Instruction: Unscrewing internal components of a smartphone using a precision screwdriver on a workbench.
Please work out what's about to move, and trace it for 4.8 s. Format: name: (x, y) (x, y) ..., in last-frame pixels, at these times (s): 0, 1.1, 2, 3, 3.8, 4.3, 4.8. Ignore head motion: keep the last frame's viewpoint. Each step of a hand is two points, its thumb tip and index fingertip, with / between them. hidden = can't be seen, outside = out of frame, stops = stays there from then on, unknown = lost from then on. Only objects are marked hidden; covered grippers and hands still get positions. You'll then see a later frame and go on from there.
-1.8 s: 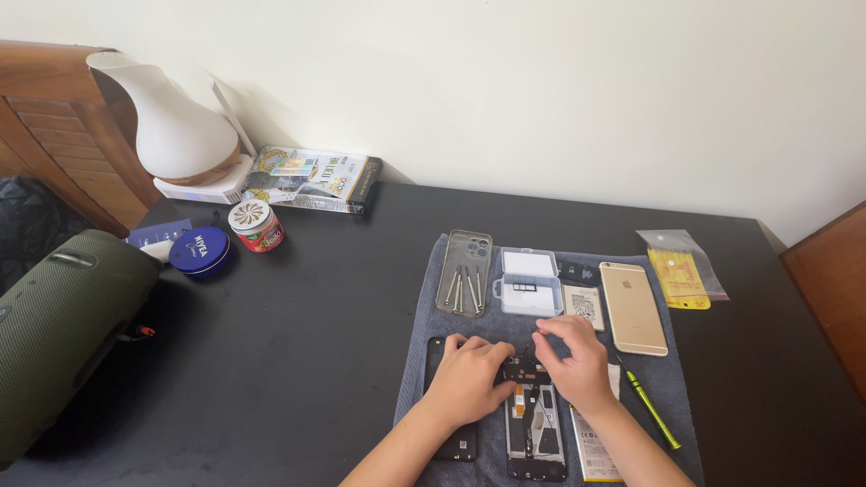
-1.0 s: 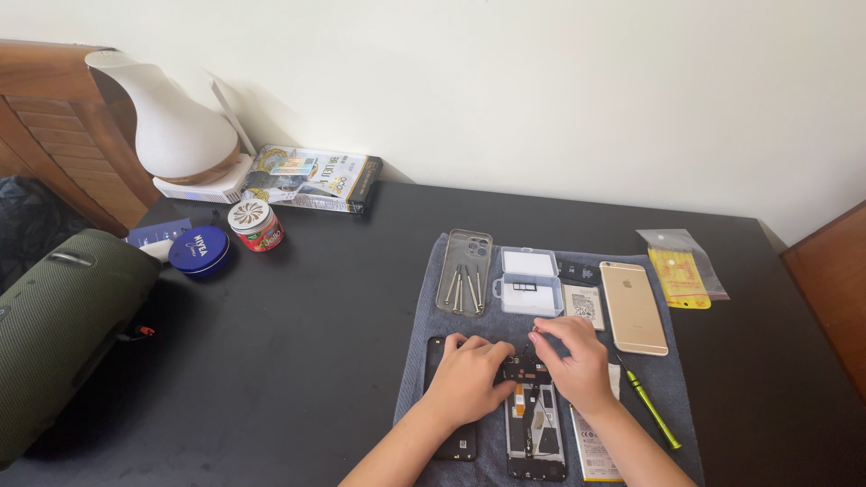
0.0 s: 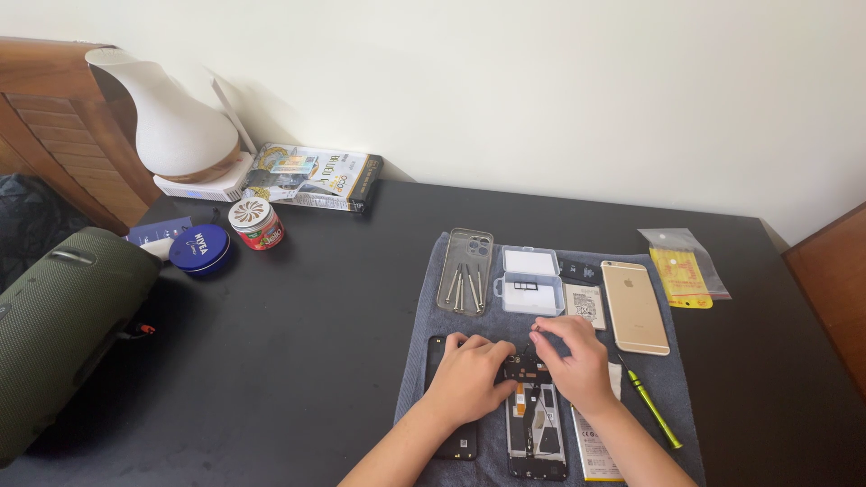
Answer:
small silver precision screwdriver: (532, 338) (531, 337) (533, 337) (532, 336) (533, 337) (547, 327) (555, 323)
left hand: (511, 382)/(509, 355) (512, 384)/(510, 356) (512, 383)/(510, 356) (511, 382)/(510, 356) (512, 382)/(510, 355) (513, 363)/(510, 360) (521, 349)/(521, 355)
right hand: (535, 336)/(537, 325) (538, 336)/(536, 325) (534, 336)/(538, 324) (532, 338)/(537, 323) (539, 337)/(539, 320) (554, 325)/(560, 310) (561, 322)/(569, 307)

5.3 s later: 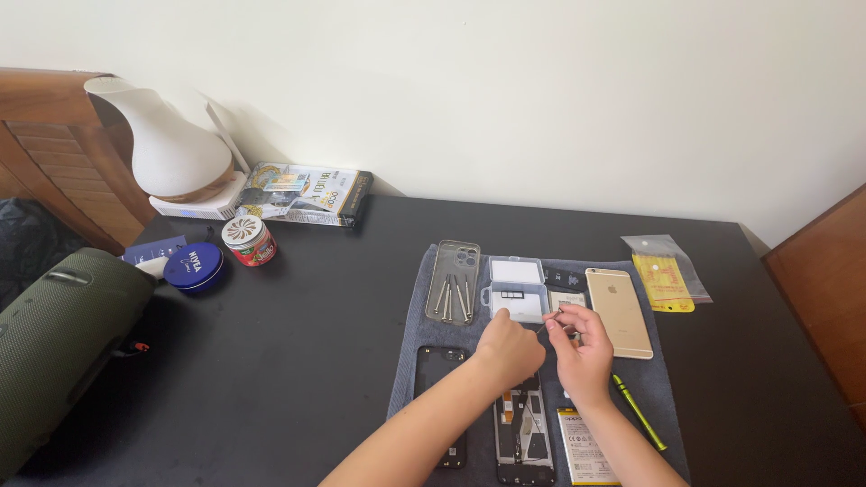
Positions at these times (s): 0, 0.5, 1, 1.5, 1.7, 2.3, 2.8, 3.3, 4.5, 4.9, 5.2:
left hand: (518, 357)/(515, 367) (519, 358)/(513, 370) (520, 367)/(515, 368) (515, 368)/(515, 364) (517, 367)/(515, 364) (517, 370)/(514, 358) (514, 365)/(513, 360) (513, 370)/(503, 360) (506, 358)/(499, 361) (511, 358)/(502, 355) (511, 358)/(506, 353)

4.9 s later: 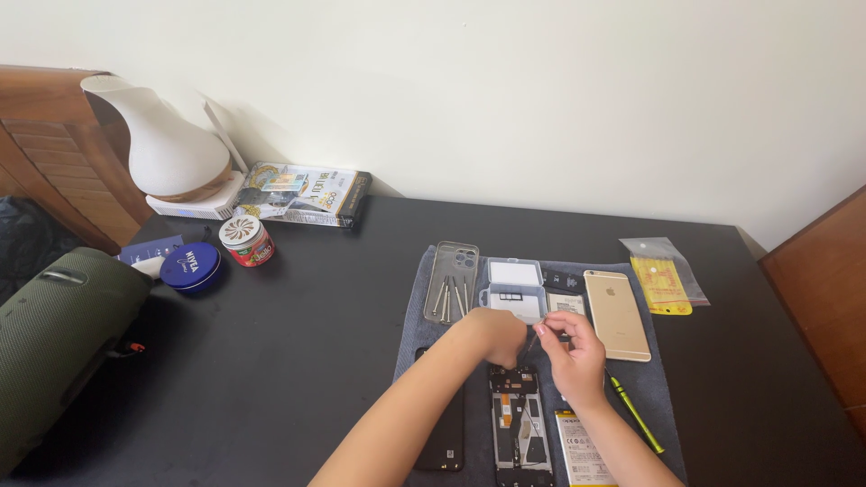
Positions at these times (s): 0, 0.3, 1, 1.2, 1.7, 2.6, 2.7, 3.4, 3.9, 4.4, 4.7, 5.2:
left hand: (509, 360)/(500, 357) (509, 360)/(504, 355) (514, 370)/(520, 351) (515, 363)/(519, 354) (514, 374)/(521, 350) (504, 362)/(515, 350) (500, 364)/(513, 354) (496, 356)/(511, 356) (499, 359)/(504, 363) (507, 352)/(505, 344) (497, 298)/(495, 297) (498, 294)/(504, 295)

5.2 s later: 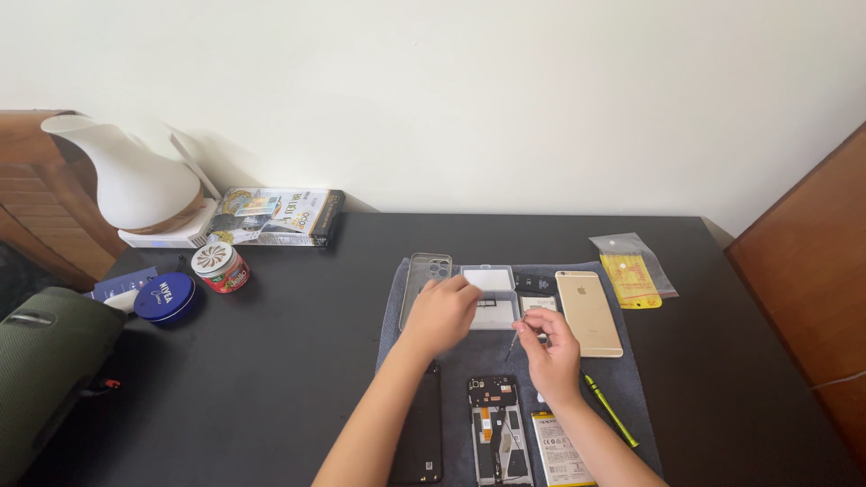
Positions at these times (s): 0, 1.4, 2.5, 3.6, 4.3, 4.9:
small silver precision screwdriver: (516, 338) (495, 358) (500, 350) (492, 358) (505, 360) (518, 352)
left hand: (468, 299)/(474, 300) (482, 410)/(466, 381) stops
right hand: (520, 327)/(526, 315) (496, 350)/(497, 343) (499, 338)/(504, 335) (494, 345)/(493, 348) (504, 360)/(506, 346) (520, 355)/(522, 337)

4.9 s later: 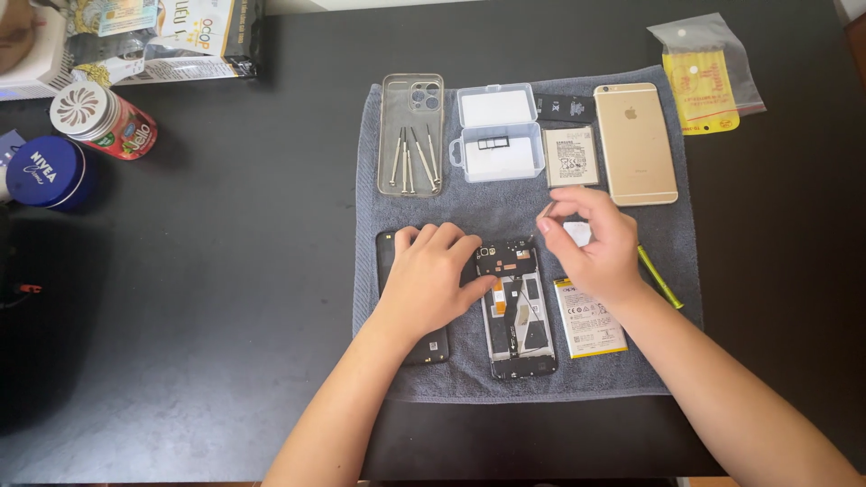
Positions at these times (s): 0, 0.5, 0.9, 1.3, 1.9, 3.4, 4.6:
small silver precision screwdriver: (544, 216) (542, 220) (541, 221) (539, 221) (530, 224) (522, 234) (522, 231)
right hand: (545, 220)/(551, 196) (545, 224)/(544, 194) (543, 222)/(540, 200) (539, 223)/(538, 202) (532, 224)/(539, 207) (524, 232)/(524, 219) (526, 229)/(527, 215)

